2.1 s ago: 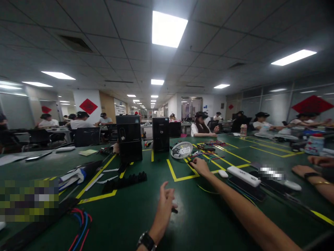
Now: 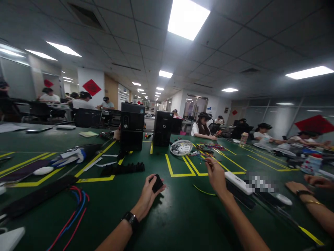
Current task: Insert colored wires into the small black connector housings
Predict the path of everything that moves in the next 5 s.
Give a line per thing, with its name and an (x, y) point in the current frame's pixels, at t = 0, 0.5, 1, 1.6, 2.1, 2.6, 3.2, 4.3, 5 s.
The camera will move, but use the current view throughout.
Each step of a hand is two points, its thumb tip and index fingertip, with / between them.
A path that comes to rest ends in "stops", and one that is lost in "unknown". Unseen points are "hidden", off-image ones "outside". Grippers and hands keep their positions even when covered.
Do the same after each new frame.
small black connector housing: (157, 183) (152, 178) (155, 179) (156, 179) (156, 178) (157, 179) (159, 181) (147, 186) (147, 184)
green wire: (205, 159) (162, 178) (164, 185) (168, 183) (169, 185) (196, 196) (203, 194) (197, 204) (191, 201)
left hand: (156, 176)/(155, 175) (149, 173)/(151, 170) (151, 173)/(154, 170) (152, 174)/(154, 169) (152, 173)/(155, 168) (153, 174)/(158, 168) (156, 176)/(159, 169) (146, 179)/(151, 177) (146, 176)/(151, 177)
right hand: (206, 164)/(204, 161) (161, 185)/(160, 183) (161, 181)/(160, 187) (162, 181)/(162, 187) (161, 182)/(161, 188) (161, 182)/(162, 192) (162, 182)/(164, 193) (156, 195)/(153, 204) (152, 196)/(150, 201)

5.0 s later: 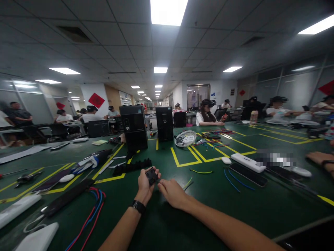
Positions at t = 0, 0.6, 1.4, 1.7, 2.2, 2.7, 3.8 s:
small black connector housing: (151, 176) (147, 174) (166, 177) (165, 169) (157, 160) (155, 159) (159, 156)
green wire: (188, 183) (185, 185) (190, 173) (187, 166) (178, 158) (175, 156) hidden
left hand: (150, 169)/(155, 169) (146, 171)/(147, 167) (150, 168)/(152, 170) (135, 165)/(138, 165) (133, 167)/(136, 166) (137, 167)/(140, 166) (140, 167)/(143, 166)
right hand: (158, 187)/(157, 192) (158, 188)/(160, 190) (166, 185)/(166, 172) (166, 172)/(165, 164) (158, 163)/(156, 156) (156, 163)/(154, 155) (159, 153)/(157, 154)

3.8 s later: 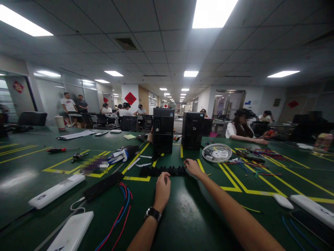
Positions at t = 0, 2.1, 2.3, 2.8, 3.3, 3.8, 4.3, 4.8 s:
row of black connector housings: (163, 171) (156, 171) (162, 170) (167, 172) (171, 172) (204, 178) (231, 182) (233, 182)
yellow-green wire: (252, 210) (252, 210) (252, 210) (252, 210) (252, 210) (241, 206) (231, 203) (234, 207)
left hand: (168, 177)/(170, 176) outside (217, 238)/(214, 234) (153, 159)/(151, 159) (152, 163)/(151, 165) (184, 165)/(180, 165) (204, 176)/(200, 169) (206, 181)/(199, 173)
right hand: (186, 164)/(184, 164) (161, 160)/(158, 161) (184, 166)/(180, 159) (185, 174)/(181, 167) (190, 175)/(186, 168) (227, 181)/(224, 177) (234, 202)/(235, 201) (234, 205)/(231, 204)

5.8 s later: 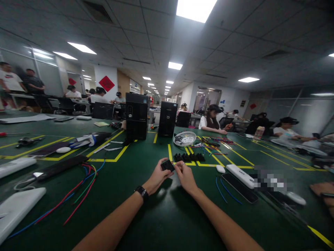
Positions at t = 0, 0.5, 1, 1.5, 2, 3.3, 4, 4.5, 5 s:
small black connector housing: (167, 166) (168, 167) (168, 166) (169, 168) (170, 169) (162, 170) (161, 168) (163, 168) (153, 163)
yellow-green wire: (174, 165) (175, 165) (175, 166) (175, 166) (175, 167) (167, 169) (166, 168) (168, 168) (164, 173)
left hand: (171, 172)/(168, 159) (171, 171)/(170, 160) (170, 170)/(171, 161) (170, 170)/(173, 162) (171, 172)/(174, 163) (159, 163)/(159, 157) (158, 162)/(157, 158) (159, 160)/(159, 156) (149, 159)/(148, 155)
right hand: (176, 166)/(175, 167) (175, 168)/(175, 170) (173, 166)/(176, 170) (174, 169)/(176, 175) (175, 170)/(176, 175) (169, 173)/(168, 176) (167, 172)/(165, 178) (169, 169)/(168, 177) (166, 174)/(166, 181)

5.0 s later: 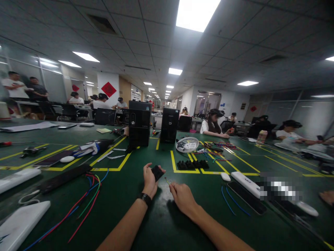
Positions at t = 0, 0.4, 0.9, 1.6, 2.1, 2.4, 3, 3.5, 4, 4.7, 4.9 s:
small black connector housing: (157, 172) (153, 169) (149, 161) (131, 160) stops
small black connector housing: hidden hidden hidden hidden (181, 164) (183, 165) (159, 171) (157, 176) (158, 175) (154, 174) (155, 173)
yellow-green wire: (169, 182) (172, 182) (169, 187) (107, 187) (104, 182) stops
blue wire: (236, 204) (236, 204) (236, 204) (236, 204) (231, 192) (229, 186) (179, 174) (167, 174) (167, 179) (162, 183) (162, 182)
left hand: (153, 168)/(152, 164) (153, 158)/(154, 163) (153, 163)/(151, 161) (134, 160)/(132, 155) (165, 159)/(164, 150) (187, 170)/(184, 164) (167, 180)/(159, 168) (164, 182)/(161, 169) (165, 179)/(162, 170) (161, 176)/(160, 170) (161, 175)/(161, 169)
right hand: (171, 184)/(171, 191) (174, 182)/(174, 189) (175, 186)/(172, 187) (112, 180)/(115, 169) (220, 184)/(222, 187) (229, 192)/(231, 193) (181, 177)/(178, 178) (170, 178)/(169, 177) (168, 182)/(166, 181) (164, 184)/(161, 185) (163, 184)/(160, 186)

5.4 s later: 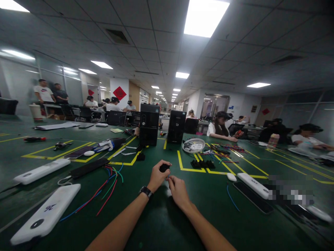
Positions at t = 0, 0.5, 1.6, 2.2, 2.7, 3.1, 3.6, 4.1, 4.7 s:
small black connector housing: (164, 167) (164, 173) (164, 174) (154, 168) (163, 178) (159, 163) (149, 157) stops
blue wire: (169, 176) (169, 179) (168, 176) (165, 182) (167, 175) (160, 160) (152, 155) (151, 155) (152, 151)
left hand: (169, 170)/(170, 166) (164, 163)/(165, 160) (160, 165)/(158, 160) (149, 163)/(148, 158) (160, 169)/(162, 167) (173, 176)/(177, 173) (172, 176)/(177, 172) (172, 177)/(179, 172) (175, 176)/(181, 174)
right hand: (171, 178)/(165, 181) (172, 178)/(168, 182) (168, 180)/(165, 186) (168, 184)/(167, 190) (165, 185)/(166, 173) (160, 164)/(160, 160) (152, 158)/(153, 157) (150, 158)/(153, 158) (154, 151)/(154, 153)

